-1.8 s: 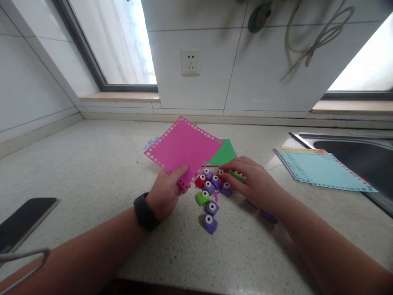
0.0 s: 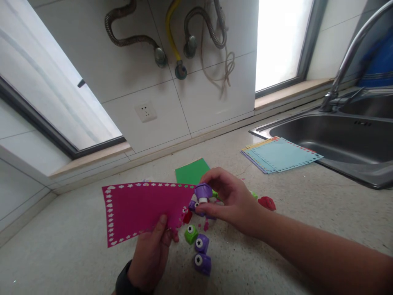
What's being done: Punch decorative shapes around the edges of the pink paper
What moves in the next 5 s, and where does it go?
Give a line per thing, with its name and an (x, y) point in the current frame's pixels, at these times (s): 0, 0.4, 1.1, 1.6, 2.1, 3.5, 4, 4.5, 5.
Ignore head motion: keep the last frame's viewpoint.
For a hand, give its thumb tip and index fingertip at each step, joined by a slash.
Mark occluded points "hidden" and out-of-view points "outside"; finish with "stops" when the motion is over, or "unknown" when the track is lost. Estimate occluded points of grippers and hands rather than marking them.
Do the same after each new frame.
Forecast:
pink paper sheet: (146, 210) (153, 204) (159, 198) (163, 197) hidden hidden (165, 200) (170, 199) (158, 196)
purple craft punch: (203, 193) (200, 197) (195, 200) (193, 201) (193, 201) (205, 182) (206, 188) (208, 194) (209, 199)
left hand: (168, 213)/(171, 224) (177, 222)/(172, 228) (176, 220)/(175, 218) (175, 219)/(174, 218) unknown
right hand: (196, 212)/(202, 186) (193, 206)/(193, 192) (189, 200)/(193, 207) (187, 200)/(195, 210) (186, 199)/(194, 209) (199, 179)/(203, 187) (200, 195)/(202, 197) (201, 201)/(201, 204) (206, 187)/(203, 187)

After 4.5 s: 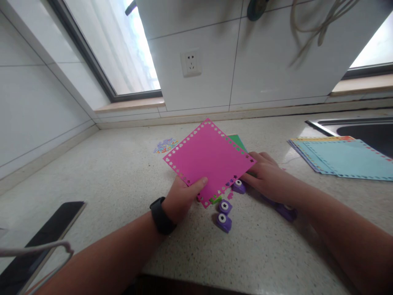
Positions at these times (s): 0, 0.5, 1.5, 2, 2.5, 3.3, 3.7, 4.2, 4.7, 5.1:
pink paper sheet: (208, 161) (196, 154) (192, 152) (193, 151) (191, 158) (184, 161) (192, 158) (195, 156) (197, 154) (197, 153)
purple craft punch: (228, 180) (228, 180) (232, 191) (257, 154) (267, 153) (264, 158) (255, 160) (243, 167) stops
left hand: (208, 176)/(206, 164) (200, 168)/(198, 161) (199, 168)/(195, 166) (204, 171)/(201, 188) (203, 173)/(204, 196) (199, 184)/(202, 191) (204, 178)/(203, 198) (208, 180)/(205, 179) stops
right hand: (236, 173)/(232, 177) (247, 163)/(240, 161) (230, 198)/(230, 185) (252, 161)/(259, 154) (272, 163)/(271, 147) (268, 166)/(267, 153) (257, 164)/(250, 156) (245, 166)/(237, 167) (243, 167)/(238, 172) (241, 167)/(236, 173)

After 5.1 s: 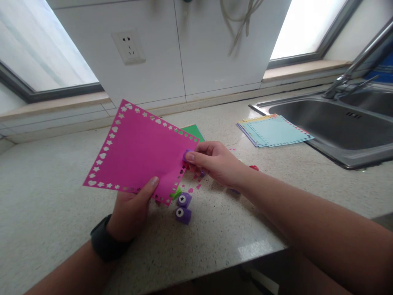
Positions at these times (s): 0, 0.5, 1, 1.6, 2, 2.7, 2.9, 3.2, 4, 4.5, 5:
pink paper sheet: (141, 151) (143, 151) (143, 150) (139, 148) (138, 149) (152, 154) (155, 155) (158, 155) (132, 147) (132, 146) (137, 148)
purple craft punch: (189, 157) (187, 156) (187, 157) (190, 150) (198, 149) (192, 179) (194, 182) (194, 181) hidden hidden (196, 178)
red craft punch: hidden hidden hidden hidden hidden hidden hidden hidden (173, 176) (186, 173) (202, 136)
left hand: (158, 177)/(155, 179) (159, 177)/(157, 178) (158, 177)/(157, 175) (158, 176)/(155, 194) (155, 178)/(156, 187) (150, 170)/(154, 166) (152, 170)/(157, 169) (152, 170)/(158, 171) (137, 163)/(146, 162) (144, 164)/(148, 163) (156, 171)/(153, 171)
right hand: (184, 157)/(185, 163) (183, 156)/(186, 163) (182, 155)/(186, 164) (186, 146)/(188, 154) (193, 143)/(195, 154) (186, 185)/(188, 182) (185, 180)/(187, 182) (186, 177)/(188, 179) (176, 182)/(168, 179) (182, 179)/(182, 173) (202, 138)/(203, 125)

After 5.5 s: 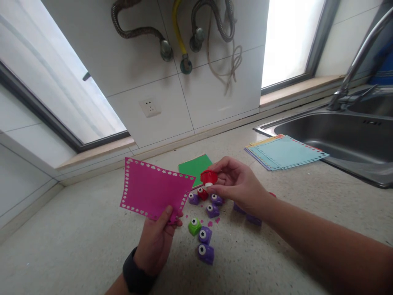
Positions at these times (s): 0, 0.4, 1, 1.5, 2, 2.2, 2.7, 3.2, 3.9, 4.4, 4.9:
pink paper sheet: (155, 191) (155, 193) (155, 193) (157, 192) (163, 187) (163, 186) (162, 186) (161, 184) stops
red craft punch: (209, 178) (206, 186) (206, 186) (205, 186) (203, 190) (201, 192) (200, 194) stops
left hand: (173, 205)/(170, 204) (174, 205)/(171, 203) (175, 205)/(171, 203) (177, 206)/(173, 205) (181, 207)/(180, 217) (179, 208)/(180, 223) stops
right hand: (208, 192)/(215, 173) (205, 200)/(209, 178) (204, 196)/(206, 181) (202, 195)/(200, 181) (198, 188)/(200, 193) (197, 190)/(201, 195) (196, 192)/(198, 196) stops

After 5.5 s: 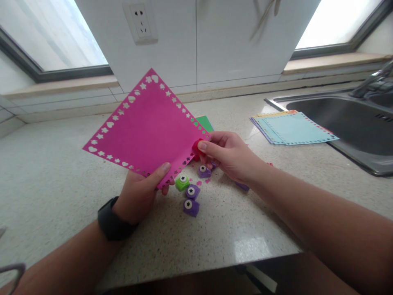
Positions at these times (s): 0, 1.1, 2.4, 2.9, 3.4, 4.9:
pink paper sheet: (149, 129) (145, 131) (162, 138) (170, 141) (173, 144) (147, 135)
red craft punch: (199, 148) (207, 136) (193, 168) stops
left hand: (170, 163)/(168, 173) (167, 162)/(166, 176) (165, 160)/(167, 165) (167, 161)/(168, 162) (169, 162)/(169, 163) (163, 159)/(165, 167)
right hand: (196, 143)/(199, 152) (206, 135)/(205, 140) (196, 166)/(197, 168) (205, 157)/(203, 163) (209, 132)/(205, 143) (211, 145)/(205, 144)

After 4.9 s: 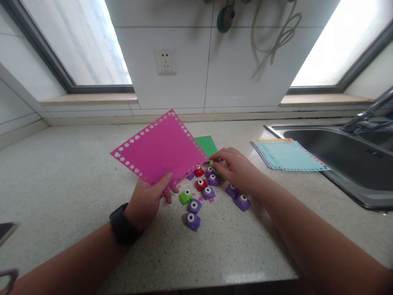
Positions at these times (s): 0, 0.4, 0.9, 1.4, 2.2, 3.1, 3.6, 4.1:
purple craft punch: (233, 191) (225, 194) (223, 191) stops
purple craft punch: (243, 202) (243, 202) (243, 202) (243, 202) (230, 194) (217, 198) stops
green craft punch: (222, 174) (222, 174) (222, 174) (222, 174) (222, 174) (219, 176) (226, 152) (232, 153)
left hand: (173, 173)/(173, 180) (173, 171)/(173, 177) (171, 172)/(171, 180) (172, 172)/(171, 182) (174, 173)/(171, 185) (174, 173)/(173, 189) (176, 174)/(176, 189) (175, 173)/(177, 181)
right hand: (214, 164)/(209, 162) (197, 171)/(195, 171) (214, 168)/(209, 168) (216, 179)/(217, 177) (231, 203)/(229, 190) (222, 182)/(216, 175) (224, 160)/(220, 151) (229, 167)/(228, 149)

